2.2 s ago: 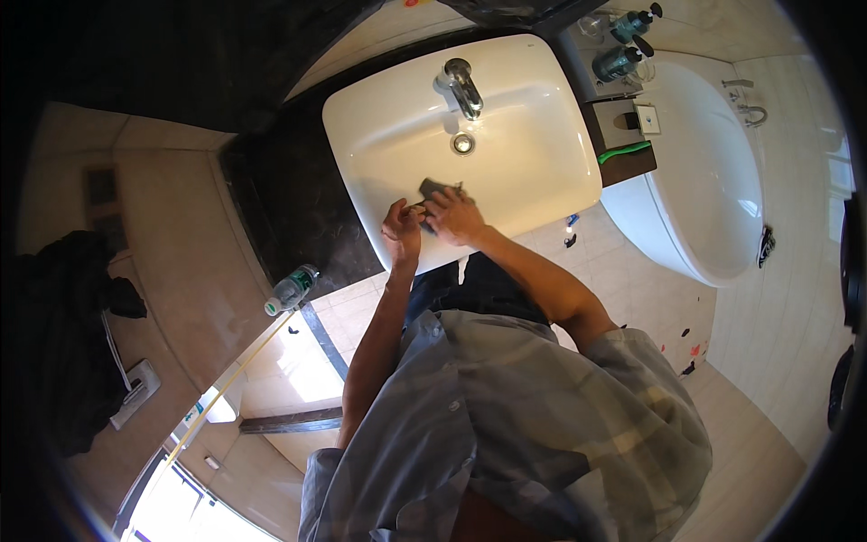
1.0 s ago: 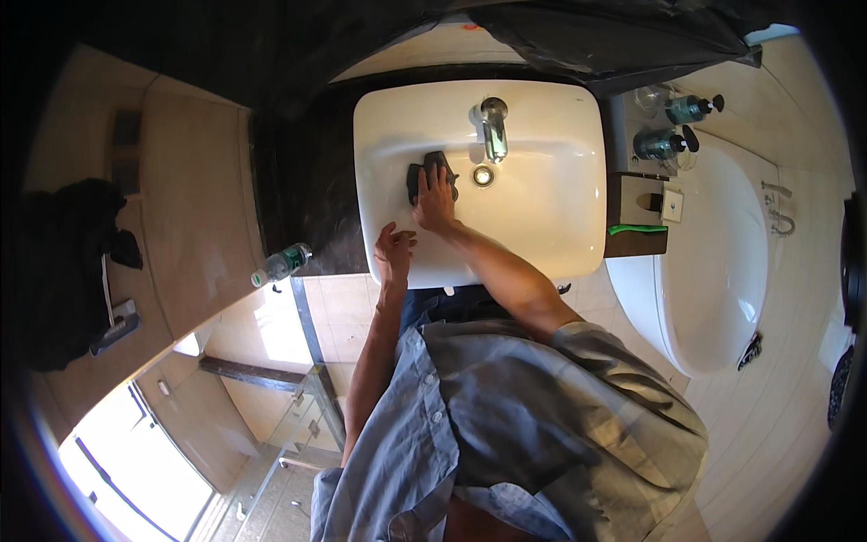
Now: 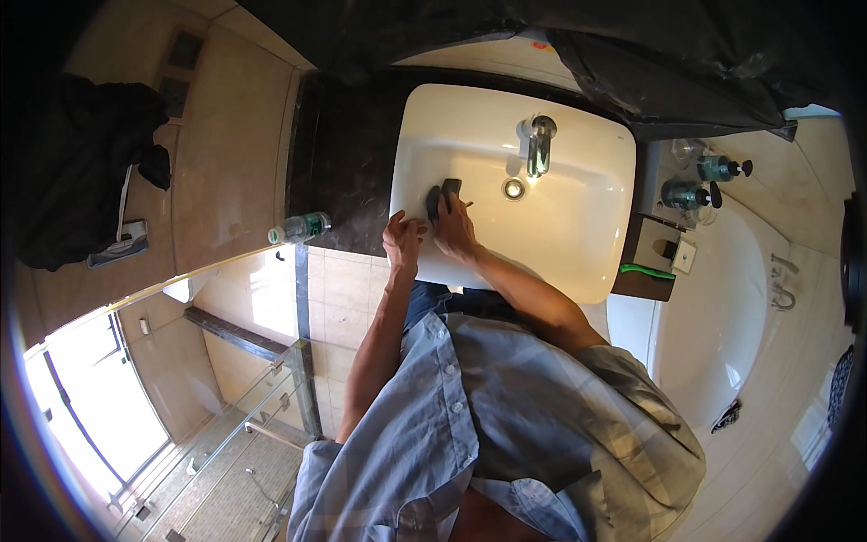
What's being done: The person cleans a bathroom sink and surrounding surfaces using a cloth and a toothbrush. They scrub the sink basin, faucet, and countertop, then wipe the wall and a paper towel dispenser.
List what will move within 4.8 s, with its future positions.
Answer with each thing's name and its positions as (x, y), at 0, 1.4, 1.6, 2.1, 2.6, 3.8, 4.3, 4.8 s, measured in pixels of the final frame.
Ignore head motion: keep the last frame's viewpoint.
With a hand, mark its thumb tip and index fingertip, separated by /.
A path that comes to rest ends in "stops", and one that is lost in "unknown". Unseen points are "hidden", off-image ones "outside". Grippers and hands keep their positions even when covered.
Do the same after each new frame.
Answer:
dark grey cleaning cloth: (443, 198) (409, 251) (426, 224) (435, 223) (511, 179) (566, 216) (549, 257) (422, 241)
left hand: (413, 220)/(406, 211) (360, 233)/(350, 230) (370, 227)/(358, 223) (386, 224)/(371, 215) (415, 223)/(404, 210) (460, 229)/(458, 218) (462, 233)/(461, 223) (343, 241)/(331, 237)
right hand: (438, 220)/(445, 195) (417, 278)/(403, 259) (424, 246)/(431, 217) (431, 246)/(439, 221) (506, 199)/(508, 180) (549, 236)/(560, 221) (524, 266)/(540, 258) (408, 271)/(420, 241)

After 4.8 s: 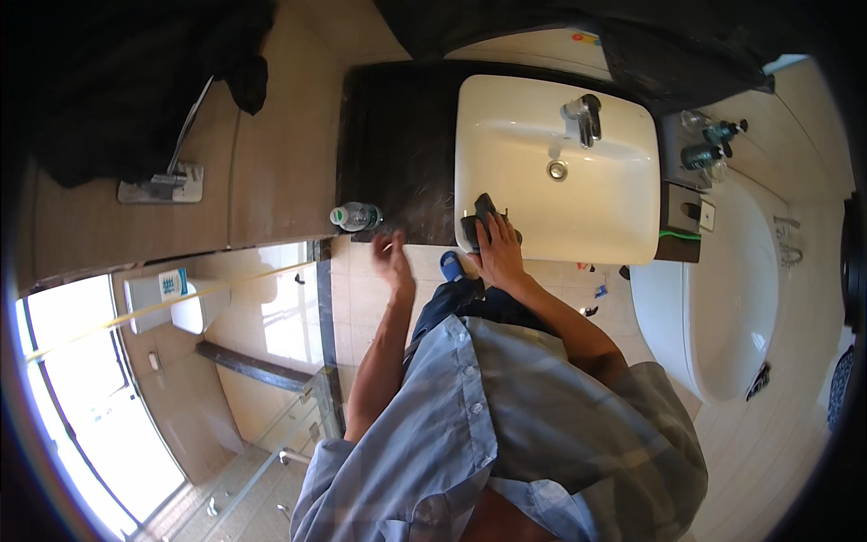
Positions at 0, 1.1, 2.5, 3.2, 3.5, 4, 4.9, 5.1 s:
dark grey cleaning cloth: (484, 222) (540, 235) (611, 234) (612, 233) (594, 245) (476, 246) (446, 218) (439, 211)
clear plastic water bottle with green label: (356, 217) (447, 208) (672, 230) stops
left hand: (398, 234)/(383, 232) (458, 206)/(431, 185) (661, 241)/(665, 216) (655, 239)/(657, 204) (583, 223)/(577, 211) (437, 230)/(415, 224) (417, 216)/(427, 205) (420, 208)/(432, 197)
right hand: (471, 255)/(482, 223) (533, 257)/(536, 233) (607, 261)/(607, 244) (609, 255)/(610, 234) (586, 262)/(581, 239) (488, 240)/(478, 229) (471, 190)/(469, 181) (457, 211)/(455, 191)

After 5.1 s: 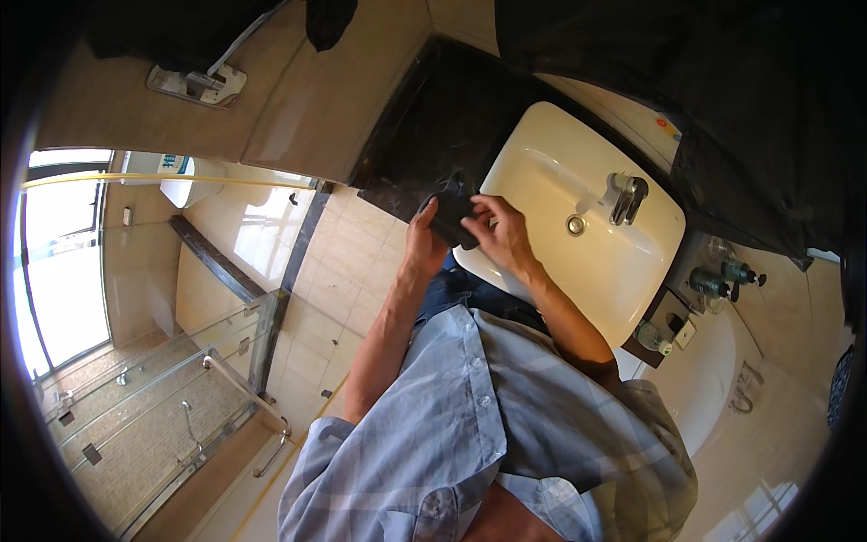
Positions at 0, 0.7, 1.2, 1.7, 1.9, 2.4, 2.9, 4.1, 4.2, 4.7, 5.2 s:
dark grey cleaning cloth: (452, 211) (483, 200) (467, 206) (427, 189) (437, 190) (445, 180) (457, 183) (461, 95) (450, 91) (419, 132) (469, 112)
left hand: (437, 201)/(453, 196) (439, 202)/(448, 209) (432, 204)/(450, 210) (443, 208)/(439, 200) (449, 214)/(447, 206) (401, 203)/(400, 190) (412, 195)/(412, 185) (420, 135)/(422, 125) (415, 129)/(416, 119) (411, 138)/(408, 126) (410, 165)/(410, 153)
right hand: (469, 220)/(477, 202) (518, 182)/(515, 182) (462, 224)/(459, 214) (458, 208)/(450, 207) (456, 192)/(437, 196) (450, 167)/(459, 165) (437, 186)/(456, 169) (446, 93)/(467, 84) (435, 93)/(450, 79) (402, 149)/(410, 126) (451, 116)/(459, 98)

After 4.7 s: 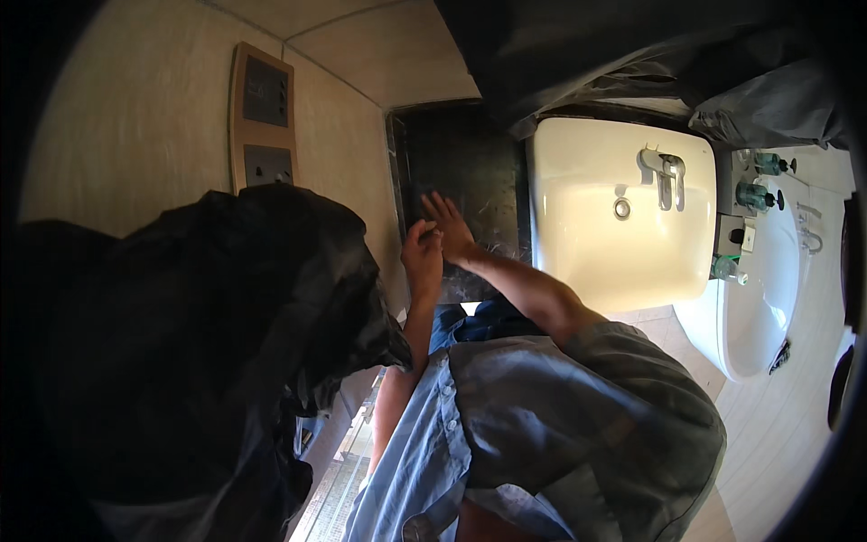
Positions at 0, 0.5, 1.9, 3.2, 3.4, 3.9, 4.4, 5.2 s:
dark grey cleaning cloth: (433, 210) (467, 162) (505, 208) (500, 244) (483, 271) (511, 231) (456, 282) (415, 225)
left hand: (438, 232)/(426, 219) (451, 253)/(442, 239) (479, 274)/(477, 266) (450, 314)/(449, 304) (461, 316)/(459, 306) (464, 313)/(464, 304) (451, 317)/(450, 307) (439, 304)/(435, 288)
right hand: (430, 236)/(421, 210) (453, 176)/(448, 153) (488, 219)/(496, 191) (475, 256)/(482, 236) (465, 287)/(470, 266) (494, 242)/(507, 221) (462, 298)/(455, 285) (401, 233)/(414, 217)

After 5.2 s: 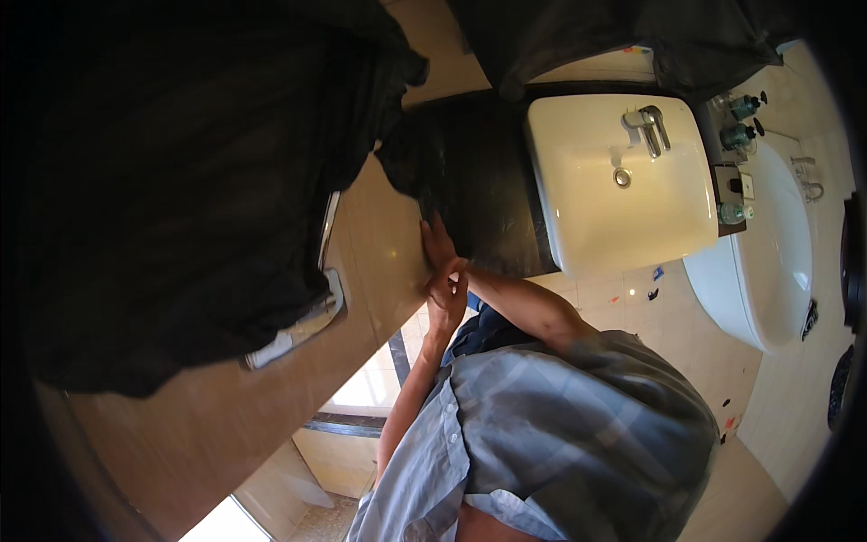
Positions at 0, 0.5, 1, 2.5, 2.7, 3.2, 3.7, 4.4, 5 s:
dark grey cleaning cloth: (432, 220) (433, 215) hidden (410, 139) (416, 162) (431, 199) (443, 247) (468, 226) (404, 132)
left hand: (462, 273)/(457, 258) (459, 244)/(451, 232) (478, 244)/(471, 230) (440, 233)/(425, 217) (443, 238)/(431, 224) (448, 257)/(434, 243) (465, 284)/(464, 273) (460, 251)/(458, 239) (444, 232)/(437, 219)
right hand: (420, 227)/(431, 214) (422, 214)/(422, 209) (432, 257)/(435, 254) (400, 137)/(412, 142) (406, 160)/(418, 160) (416, 198)/(425, 199) (426, 250)/(436, 237) (448, 227)/(444, 232) (401, 145)/(410, 137)

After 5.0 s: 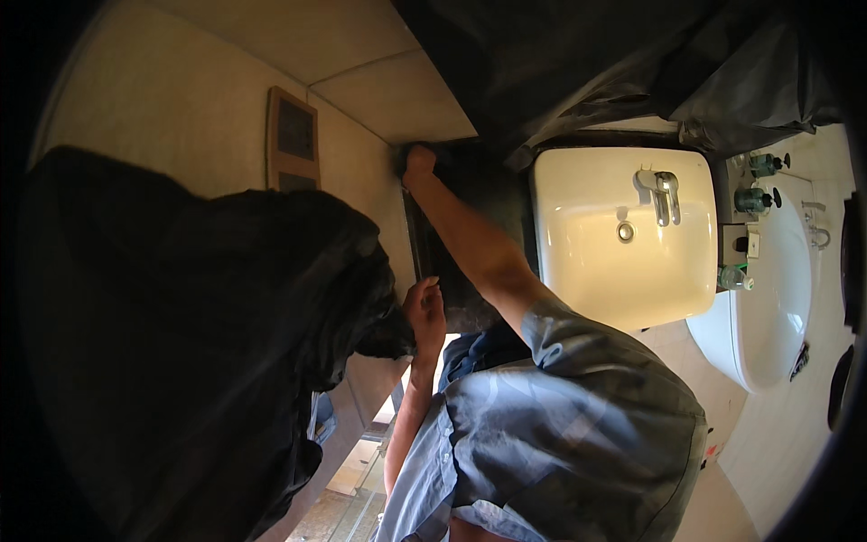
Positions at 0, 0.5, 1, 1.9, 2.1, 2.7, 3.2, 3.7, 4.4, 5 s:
dark grey cleaning cloth: (416, 156) hidden hidden hidden hidden (638, 141) (594, 141) hidden hidden (455, 124)
left hand: (441, 289)/(436, 275) (472, 269)/(471, 254) (465, 274)/(463, 260) (506, 251)/(504, 238) (505, 256)/(500, 241) (504, 258)/(500, 243) (498, 257)/(493, 242) (503, 254)/(497, 238) (499, 229)/(495, 216) (454, 254)/(447, 242)
right hand: (411, 170)/(421, 161) (492, 147)/(508, 140) (517, 135)/(531, 131) (616, 129)/(625, 130) (627, 133)/(636, 135) (613, 103)/(619, 99) (593, 130)/(591, 121) (584, 111)/(617, 110) (536, 126)/(554, 124) (454, 115)/(465, 115)

